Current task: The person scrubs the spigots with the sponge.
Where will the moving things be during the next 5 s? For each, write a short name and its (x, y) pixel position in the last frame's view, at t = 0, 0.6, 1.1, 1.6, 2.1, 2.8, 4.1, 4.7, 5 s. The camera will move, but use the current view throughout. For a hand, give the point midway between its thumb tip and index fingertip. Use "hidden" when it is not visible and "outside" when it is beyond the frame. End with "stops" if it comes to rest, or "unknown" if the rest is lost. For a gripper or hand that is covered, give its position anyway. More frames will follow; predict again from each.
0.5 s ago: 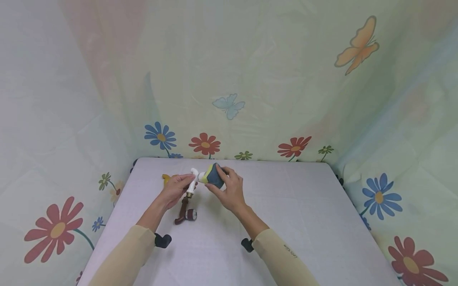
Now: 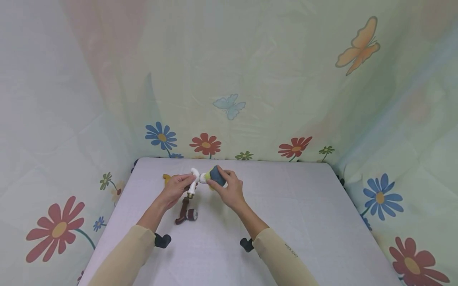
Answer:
blue and yellow sponge: (216, 176) (217, 177) (218, 176) (221, 172) (216, 173) (218, 171) (225, 171) (222, 174) (220, 177)
white spigot: (196, 180) (197, 181) (199, 182) (198, 176) (198, 177) (202, 182) (204, 197) (206, 206) (205, 208)
left hand: (207, 177) (209, 178) (210, 179) (208, 174) (210, 174) (214, 178) (214, 194) (216, 202) (216, 202)
right hand: (223, 173) (225, 172) (226, 172) (230, 167) (225, 170) (227, 168) (236, 167) (232, 170) (230, 173)

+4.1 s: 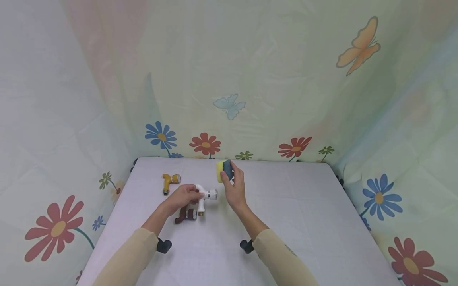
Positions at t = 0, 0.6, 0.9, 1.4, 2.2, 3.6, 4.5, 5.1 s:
blue and yellow sponge: (225, 171) (222, 174) (219, 177) (220, 178) (221, 178) (221, 179) (217, 180) (210, 183)
white spigot: (204, 197) (206, 206) (206, 208) (203, 206) (201, 205) (199, 209) stops
yellow spigot: (170, 181) (170, 181) (170, 181) (170, 181) (170, 181) (172, 180) (181, 184) (200, 184)
left hand: (214, 194) (215, 202) (216, 202) (214, 200) (208, 198) (189, 186) (191, 177) (209, 176)
right hand: (236, 166) (232, 170) (230, 173) (230, 174) (232, 175) (232, 176) (227, 179) (220, 182)

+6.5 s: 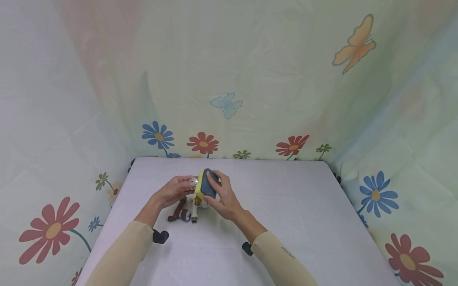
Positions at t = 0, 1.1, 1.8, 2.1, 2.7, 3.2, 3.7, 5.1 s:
blue and yellow sponge: (207, 184) (209, 184) (206, 184) (205, 185) (208, 185) (209, 185) (211, 185) (217, 184)

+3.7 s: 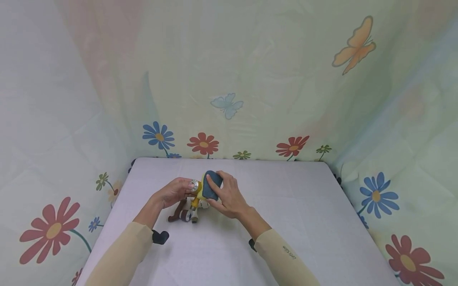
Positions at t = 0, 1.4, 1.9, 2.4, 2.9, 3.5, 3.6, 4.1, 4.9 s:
yellow spigot: (198, 192) (198, 193) (198, 190) (195, 184) (195, 184) (197, 180) (197, 181) (195, 182) (192, 184)
left hand: (208, 187) (209, 189) (208, 185) (207, 178) (207, 179) (205, 174) (205, 175) (204, 177) (202, 174)
right hand: (217, 187) (223, 185) (227, 183) (215, 188) (213, 189) (214, 189) (214, 189) (215, 190) (214, 194)

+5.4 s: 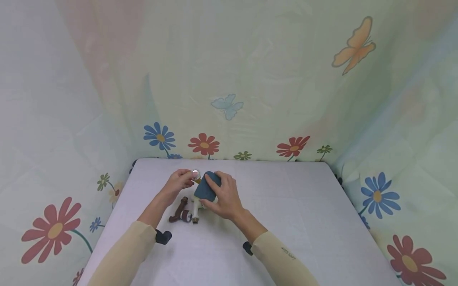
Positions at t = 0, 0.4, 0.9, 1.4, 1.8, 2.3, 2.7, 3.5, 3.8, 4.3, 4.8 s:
blue and yellow sponge: (207, 186) (208, 186) (210, 184) (212, 183) (213, 183) (214, 181) (218, 177) (205, 183) (204, 183) (208, 183) (209, 184)
yellow spigot: (196, 178) (196, 183) (197, 184) (198, 186) (198, 187) (198, 189) (201, 186) (194, 178) (193, 179) (196, 181) (196, 183)
left hand: (205, 173) (207, 181) (208, 182) (210, 184) (210, 186) (210, 187) (209, 185) (209, 177) (208, 180) stops
right hand: (213, 189) (214, 188) (216, 187) (218, 187) (220, 187) (220, 184) (224, 179) (211, 187) (210, 187) (213, 187) (214, 188)

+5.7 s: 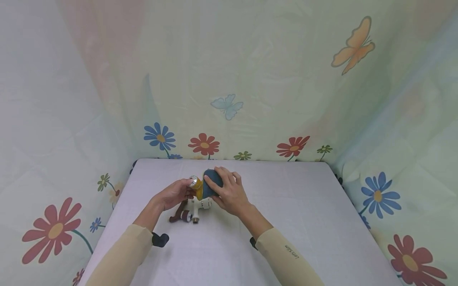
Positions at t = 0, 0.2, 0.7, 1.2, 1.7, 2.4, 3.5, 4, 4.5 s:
yellow spigot: (198, 187) (198, 187) (198, 187) (197, 180) (196, 175) (196, 178) (193, 177) stops
left hand: (207, 183) (207, 183) (207, 185) (205, 180) (206, 178) (203, 172) (198, 169) stops

